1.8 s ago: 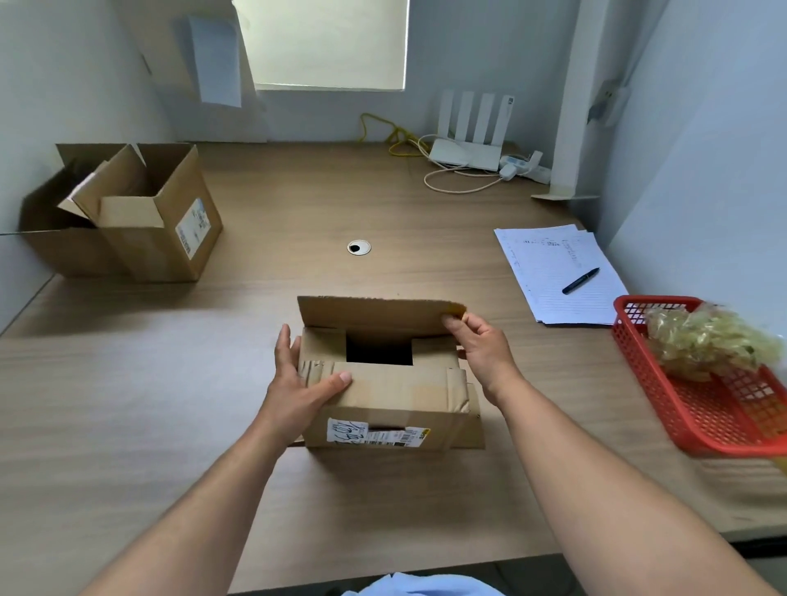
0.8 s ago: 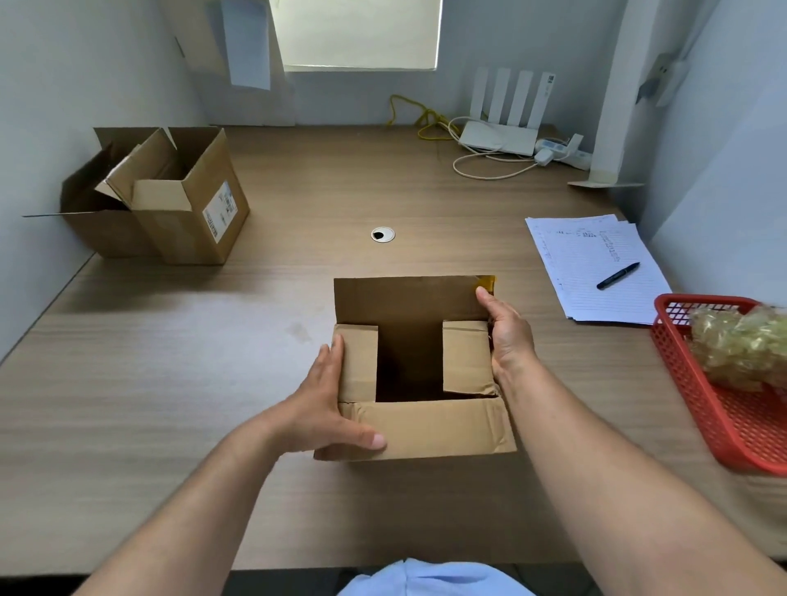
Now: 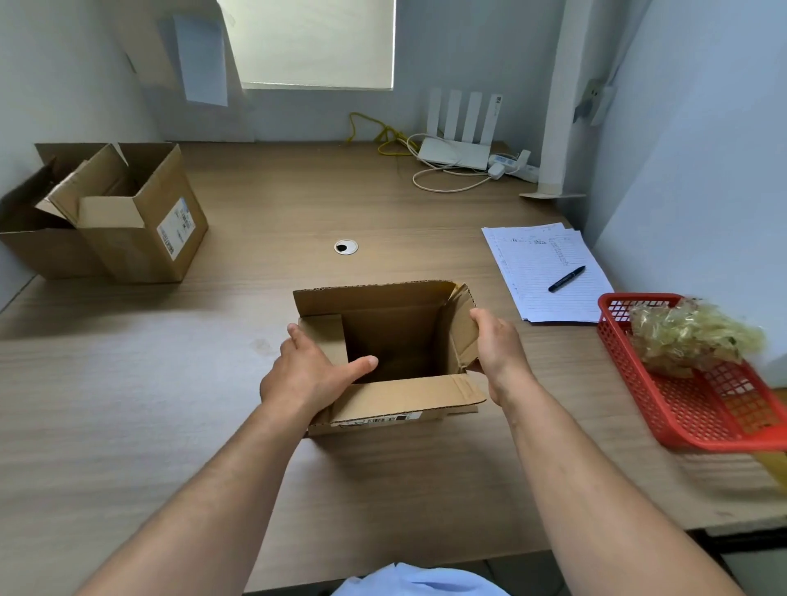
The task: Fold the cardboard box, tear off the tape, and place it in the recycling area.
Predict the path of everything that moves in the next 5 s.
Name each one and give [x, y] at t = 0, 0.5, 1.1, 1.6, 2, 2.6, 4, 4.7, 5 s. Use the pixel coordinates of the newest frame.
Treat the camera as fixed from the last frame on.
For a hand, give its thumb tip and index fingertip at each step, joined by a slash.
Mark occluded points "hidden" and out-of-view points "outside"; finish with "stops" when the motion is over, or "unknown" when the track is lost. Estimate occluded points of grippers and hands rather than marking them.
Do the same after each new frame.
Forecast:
small brown cardboard box with scribbled label: [386, 356] [382, 353] [378, 332] [378, 370] [350, 376] [355, 381] [361, 379] [417, 380] [542, 413]
left hand: [371, 355]/[288, 320] [301, 320]/[316, 337] [231, 294]/[299, 318] [323, 346]/[313, 346] [297, 377]/[282, 358] [343, 408]/[320, 371] [341, 414]/[261, 395] [383, 413]/[335, 355] [493, 452]/[443, 365]
right hand: [472, 312]/[468, 325] [466, 294]/[451, 306] [510, 274]/[455, 289] [443, 326]/[432, 322] [398, 372]/[403, 347] [378, 392]/[387, 357] [416, 399]/[463, 383] [488, 430]/[543, 436] [615, 513]/[732, 514]

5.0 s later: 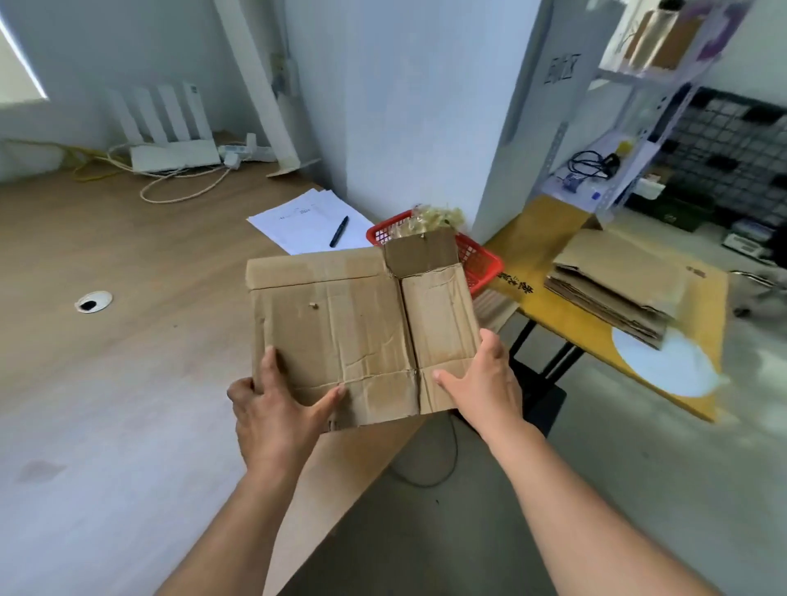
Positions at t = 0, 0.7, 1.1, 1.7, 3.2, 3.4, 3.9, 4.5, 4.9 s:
small brown cardboard box with scribbled label: [362, 334] [753, 386] outside outside [593, 287] [592, 288] [596, 289] [584, 274] [584, 274]
left hand: [343, 385]/[268, 348] outside/[711, 360] outside outside/[775, 285] [646, 289]/[613, 273] [632, 269]/[602, 263] [634, 270]/[606, 261] [681, 294]/[657, 294] [732, 436]/[740, 449]
right hand: [435, 367]/[483, 323] outside outside outside [636, 255]/[617, 236] [622, 258]/[600, 245] [622, 263]/[602, 246] [667, 280]/[647, 277] [706, 374]/[716, 361]

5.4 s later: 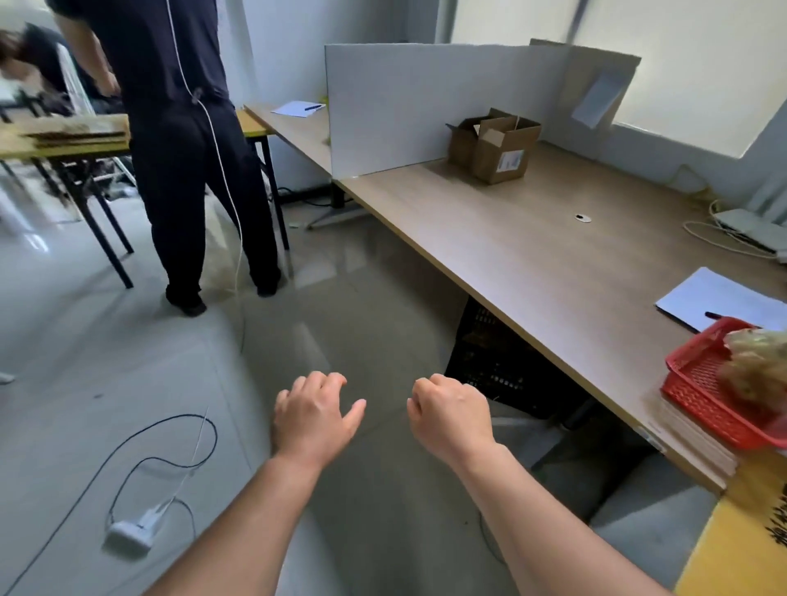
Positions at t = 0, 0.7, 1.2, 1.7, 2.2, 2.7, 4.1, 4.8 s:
tall brown cardboard box with white and blue label: [505, 150] [505, 150] [505, 150] [505, 150] [505, 150] [509, 159] [496, 193] [465, 185]
left hand: [359, 407]/[338, 390] [403, 236]/[393, 229] [429, 198]/[423, 192] [453, 157]/[451, 152] [486, 123]/[483, 112] [492, 120]/[492, 126] [477, 121]/[484, 149] [474, 126]/[482, 126]
right hand: [413, 388]/[419, 395] [432, 230]/[433, 237] [453, 197]/[454, 201] [473, 162]/[476, 167] [494, 139]/[504, 148] [525, 148]/[527, 150] [555, 149]/[535, 170] [489, 200]/[479, 201]

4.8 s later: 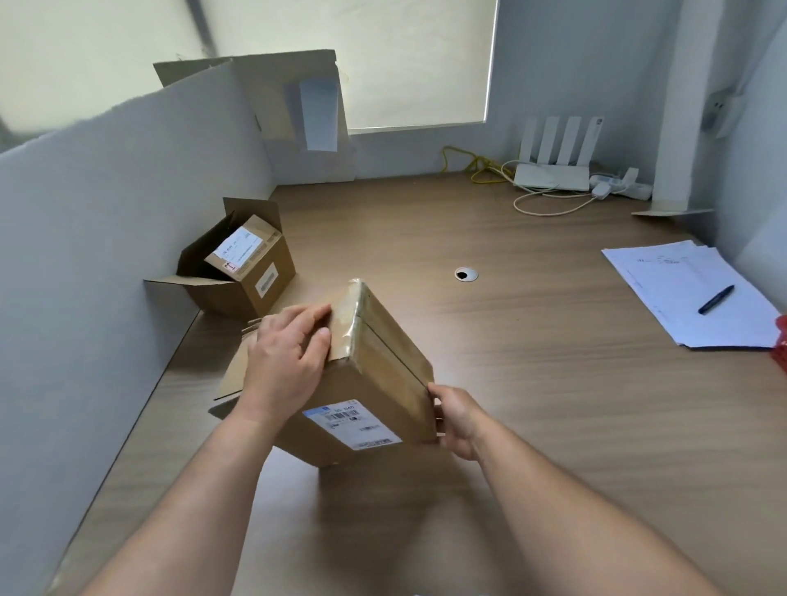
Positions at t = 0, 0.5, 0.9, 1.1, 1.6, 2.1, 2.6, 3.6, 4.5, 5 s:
tall brown cardboard box with white and blue label: [342, 381] [349, 394] [349, 391] [347, 392] [347, 390] [350, 388] [351, 385] [361, 378] stops
strip of clear packing tape: [354, 317] [411, 352] [411, 352] [411, 352] [412, 348] [418, 335] [422, 329] [406, 302] [404, 292] [399, 288]
left hand: [327, 320]/[328, 299] [391, 357]/[376, 314] [383, 342]/[378, 310] [382, 342]/[377, 310] [382, 341]/[377, 309] [384, 334]/[371, 306] [383, 322]/[371, 299] [372, 289]/[364, 290] [400, 311]/[381, 281] [401, 315]/[381, 282]
right hand: [427, 388]/[411, 402] [440, 385]/[439, 391] [428, 315]/[404, 323] [421, 320]/[409, 321] [420, 323]/[422, 317] [446, 318]/[446, 307] [444, 326]/[442, 324] [425, 323]/[432, 327] [420, 305]/[424, 305] [442, 268]/[445, 269]

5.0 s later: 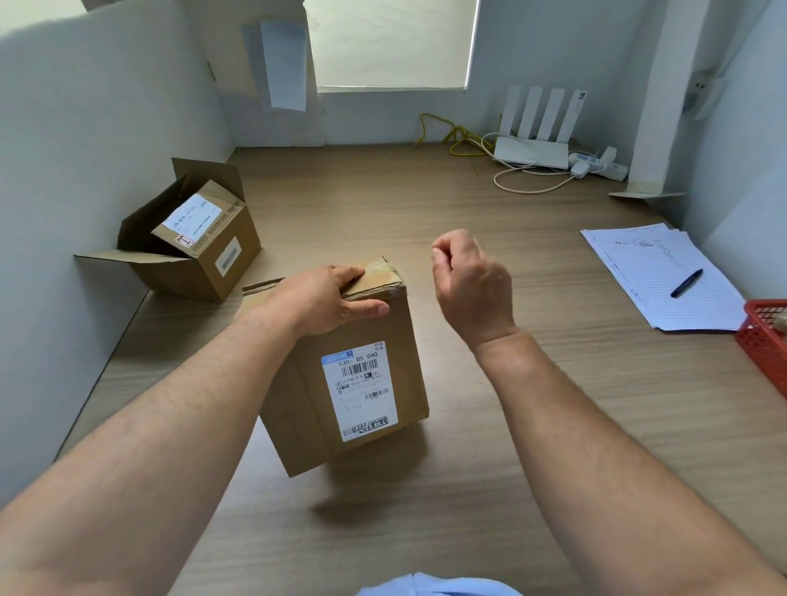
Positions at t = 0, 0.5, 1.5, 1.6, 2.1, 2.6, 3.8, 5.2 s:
tall brown cardboard box with white and blue label: [344, 369] [351, 371] [350, 372] [351, 372] [349, 373] [348, 378] [347, 399] [351, 404]
strip of clear packing tape: [386, 272] [391, 275] [390, 275] [391, 275] [390, 274] [398, 282] [418, 319] [425, 328]
left hand: [392, 303]/[364, 263] [393, 301]/[358, 272] [393, 305]/[356, 276] [393, 305]/[357, 277] [395, 303]/[356, 278] [402, 321]/[365, 277] [416, 372]/[386, 307] [441, 399]/[389, 322]
right hand: [438, 251]/[440, 251] [389, 282]/[412, 276] [401, 279]/[411, 280] [396, 280]/[412, 281] [398, 286]/[409, 281] [425, 284]/[427, 292] [445, 302]/[435, 295] [422, 318]/[432, 324]

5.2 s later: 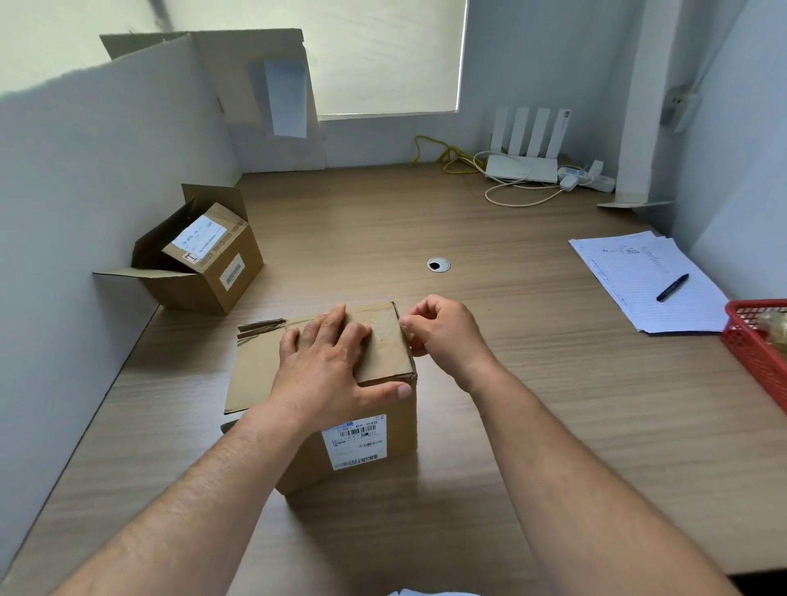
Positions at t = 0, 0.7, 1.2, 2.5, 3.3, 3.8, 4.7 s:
tall brown cardboard box with white and blue label: [332, 396] [376, 340] [380, 370] [383, 377] stops
strip of clear packing tape: [403, 328] [370, 261] [312, 367] [332, 359] [353, 348] [372, 336] [395, 324]
left hand: [410, 387]/[370, 324] [400, 339]/[351, 231] [330, 396]/[305, 347] [326, 379]/[316, 348] [325, 380]/[316, 348] [326, 377]/[318, 346] [384, 382]/[326, 310]
right hand: [400, 318]/[408, 324] [370, 256]/[376, 253] [306, 354]/[314, 353] [343, 333]/[345, 333] [359, 313]/[368, 320] [381, 309]/[380, 315] [408, 300]/[405, 288]

